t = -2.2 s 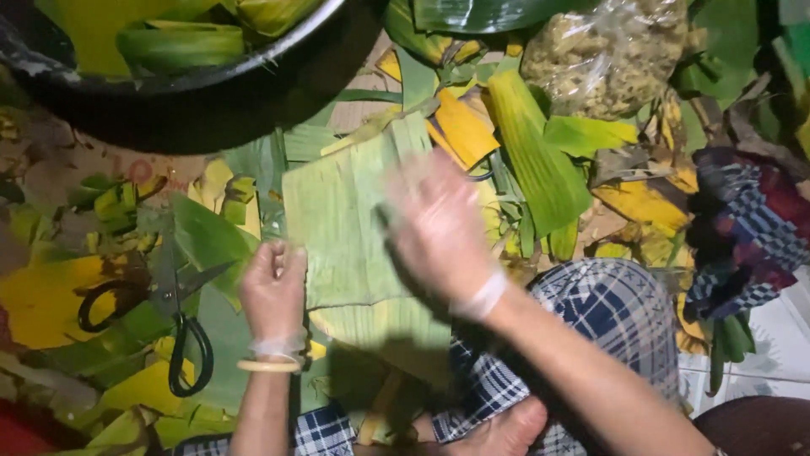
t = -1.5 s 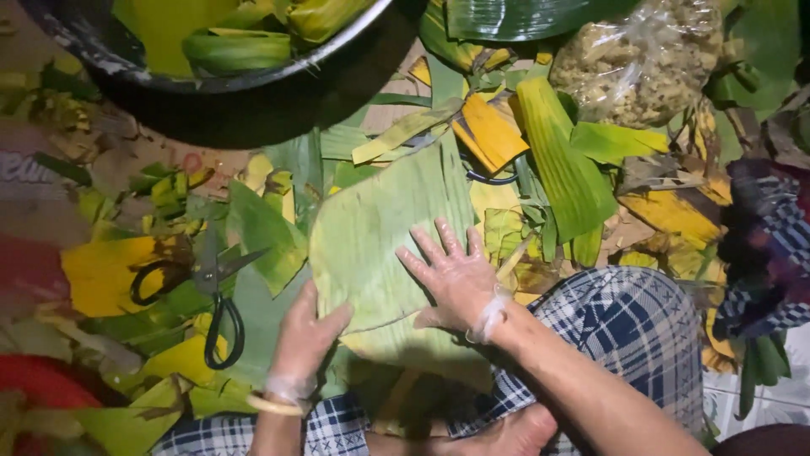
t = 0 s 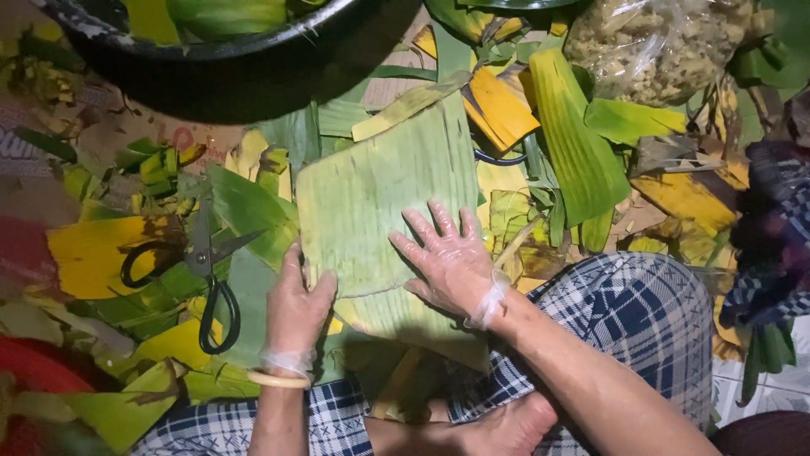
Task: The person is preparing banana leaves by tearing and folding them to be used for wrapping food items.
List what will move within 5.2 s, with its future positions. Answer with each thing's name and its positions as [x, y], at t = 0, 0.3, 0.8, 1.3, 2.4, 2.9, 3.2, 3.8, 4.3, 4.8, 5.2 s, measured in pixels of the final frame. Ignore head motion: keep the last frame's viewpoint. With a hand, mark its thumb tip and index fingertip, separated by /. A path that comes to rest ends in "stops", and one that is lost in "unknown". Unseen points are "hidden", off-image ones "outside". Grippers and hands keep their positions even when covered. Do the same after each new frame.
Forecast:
large pale green banana leaf: [386, 203] [387, 203] [385, 204] [385, 204] [400, 210] [395, 224] stops
left hand: [334, 273]/[299, 243] [337, 278]/[302, 247] [338, 279]/[305, 249] [336, 276]/[304, 249] [332, 268]/[300, 234] [331, 270]/[303, 239] [336, 270]/[306, 242] [349, 277]/[319, 244] [352, 277]/[316, 252] stops
right hand: [413, 289]/[395, 233] [412, 288]/[395, 235] [413, 289]/[397, 237] [412, 289]/[395, 236] [440, 262]/[433, 258] [441, 268]/[442, 273] [439, 266]/[442, 273] [439, 269]/[443, 275] [440, 270]/[440, 277] stops

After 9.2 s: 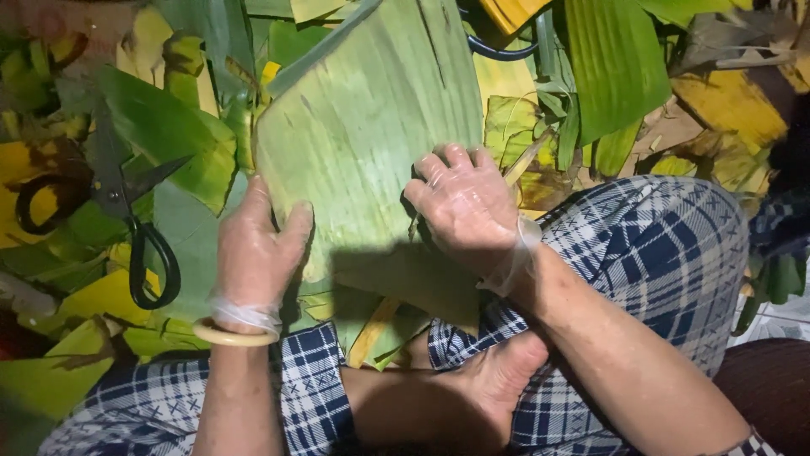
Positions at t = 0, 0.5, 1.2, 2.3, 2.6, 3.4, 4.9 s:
large pale green banana leaf: [370, 129] [368, 129] [368, 129] [373, 129] [371, 127] [350, 136] [352, 141]
left hand: [306, 204]/[272, 175] [305, 206]/[279, 179] [306, 205]/[279, 174] [306, 205]/[284, 178] [308, 207]/[282, 178] [259, 198]/[219, 163] [275, 183]/[222, 144]
right hand: [408, 205]/[423, 197] [408, 198]/[425, 199] [417, 201]/[428, 203] [433, 203]/[431, 211] [437, 195]/[429, 204] [427, 193]/[419, 189] [449, 221]/[427, 163]

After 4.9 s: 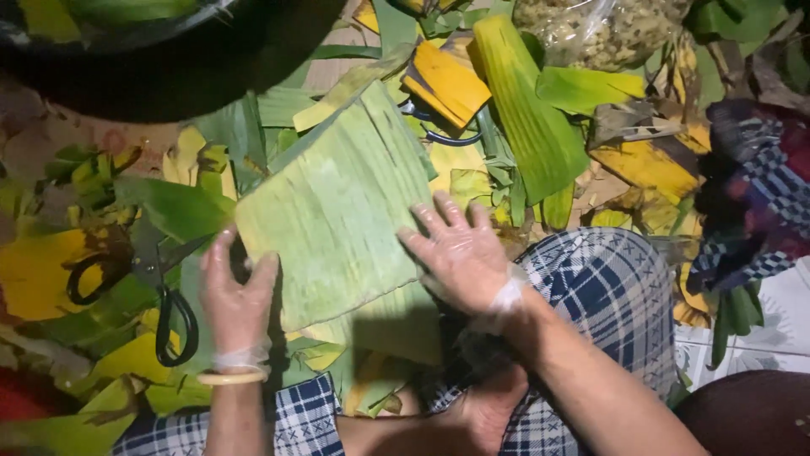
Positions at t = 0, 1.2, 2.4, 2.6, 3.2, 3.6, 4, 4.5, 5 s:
large pale green banana leaf: [339, 218] [179, 151] [271, 182] [279, 180] [282, 171] [310, 184] stops
banana leaf with brown and yellow spots: [386, 323] [440, 196] [303, 281] [341, 271] [339, 260] [332, 264] [323, 272] [322, 271] [445, 250]
yellow rectangular leaf piece: [53, 271] [53, 271] [53, 271] [53, 271] [53, 271] [53, 271] [84, 268] outside outside
left hand: [275, 257]/[233, 229] [142, 312]/[115, 288] [271, 290]/[221, 253] [268, 279]/[232, 255] [280, 267]/[241, 250] [79, 241]/[40, 229] [48, 309]/[16, 325] outside [86, 242]/[13, 239]
right hand: [428, 280]/[405, 231] [520, 190]/[523, 166] [370, 218]/[361, 183] [332, 286]/[309, 272] [358, 285]/[336, 236] [387, 262]/[379, 201] [404, 242]/[385, 185] [418, 240]/[394, 180] [495, 264]/[485, 229]

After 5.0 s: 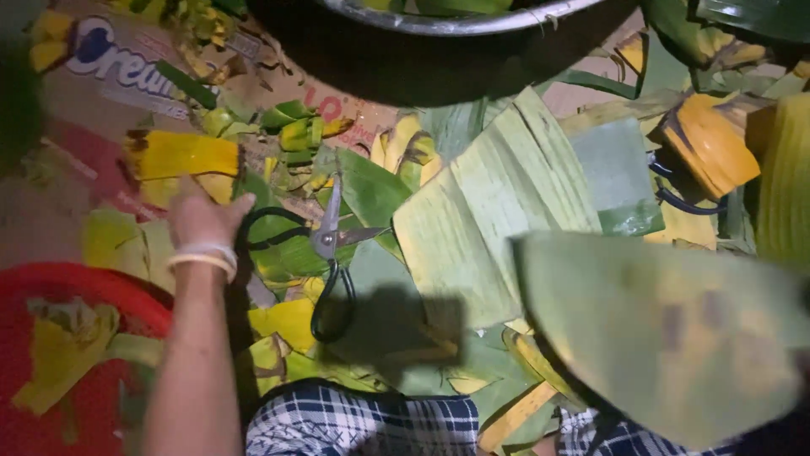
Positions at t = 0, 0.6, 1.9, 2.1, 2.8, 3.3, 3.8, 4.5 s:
large pale green banana leaf: [487, 218] [487, 218] [487, 218] [487, 218] [487, 218] [504, 239] [482, 232] [505, 310]
banana leaf with brown and yellow spots: [671, 332] [718, 218] [741, 205] stops
small green banana leaf piece: hidden hidden hidden [335, 217] [595, 307] [580, 297] outside [542, 243]
left hand: [248, 201]/[193, 182] [217, 224]/[264, 180] [350, 151]/[334, 173] [482, 194]/[446, 226] [553, 297]/[592, 242] [506, 192]/[516, 168] [485, 291]/[468, 230] [532, 274]/[512, 240]
right hand: [696, 355]/[701, 316] [698, 316]/[718, 251] [601, 392]/[590, 362] [602, 399]/[591, 343] [594, 314]/[590, 316] [558, 356]/[561, 314] outside [547, 284]/[603, 182]

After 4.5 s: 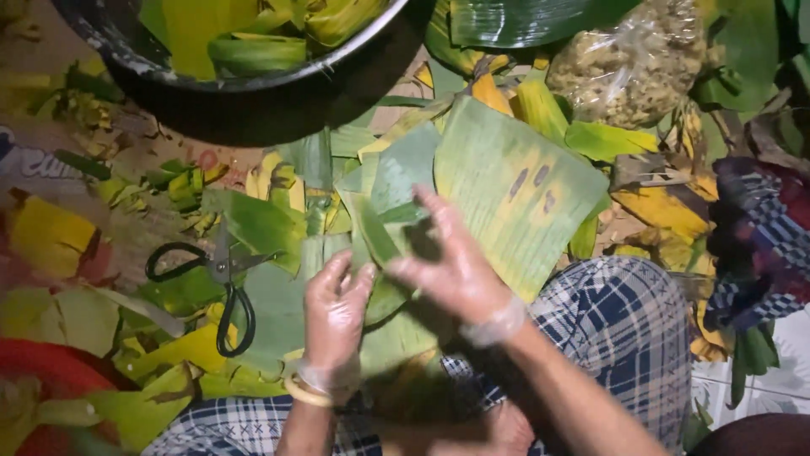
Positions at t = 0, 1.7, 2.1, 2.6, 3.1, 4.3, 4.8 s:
large pale green banana leaf: [373, 310] [370, 317] [365, 304] [358, 310] [365, 312] [357, 309] [327, 297]
small green banana leaf piece: [377, 247] [354, 248] [339, 238] [334, 229] [335, 230] [330, 231] [246, 242]
bunch of narrow green and yellow leaf strips: hidden [104, 383] [354, 249] [348, 245] [349, 248] [347, 243] [257, 248]
left hand: [380, 274]/[365, 250] [97, 429]/[113, 397] [369, 312]/[319, 267] [316, 315]/[314, 302] [325, 307]/[313, 274] [348, 304]/[352, 286] [272, 293]/[273, 274]
right hand: [377, 277]/[405, 191] [370, 301]/[359, 262] [358, 299]/[353, 264] [347, 297]/[347, 252] [362, 309]/[350, 268] [358, 291]/[355, 252] [359, 280]/[370, 231]

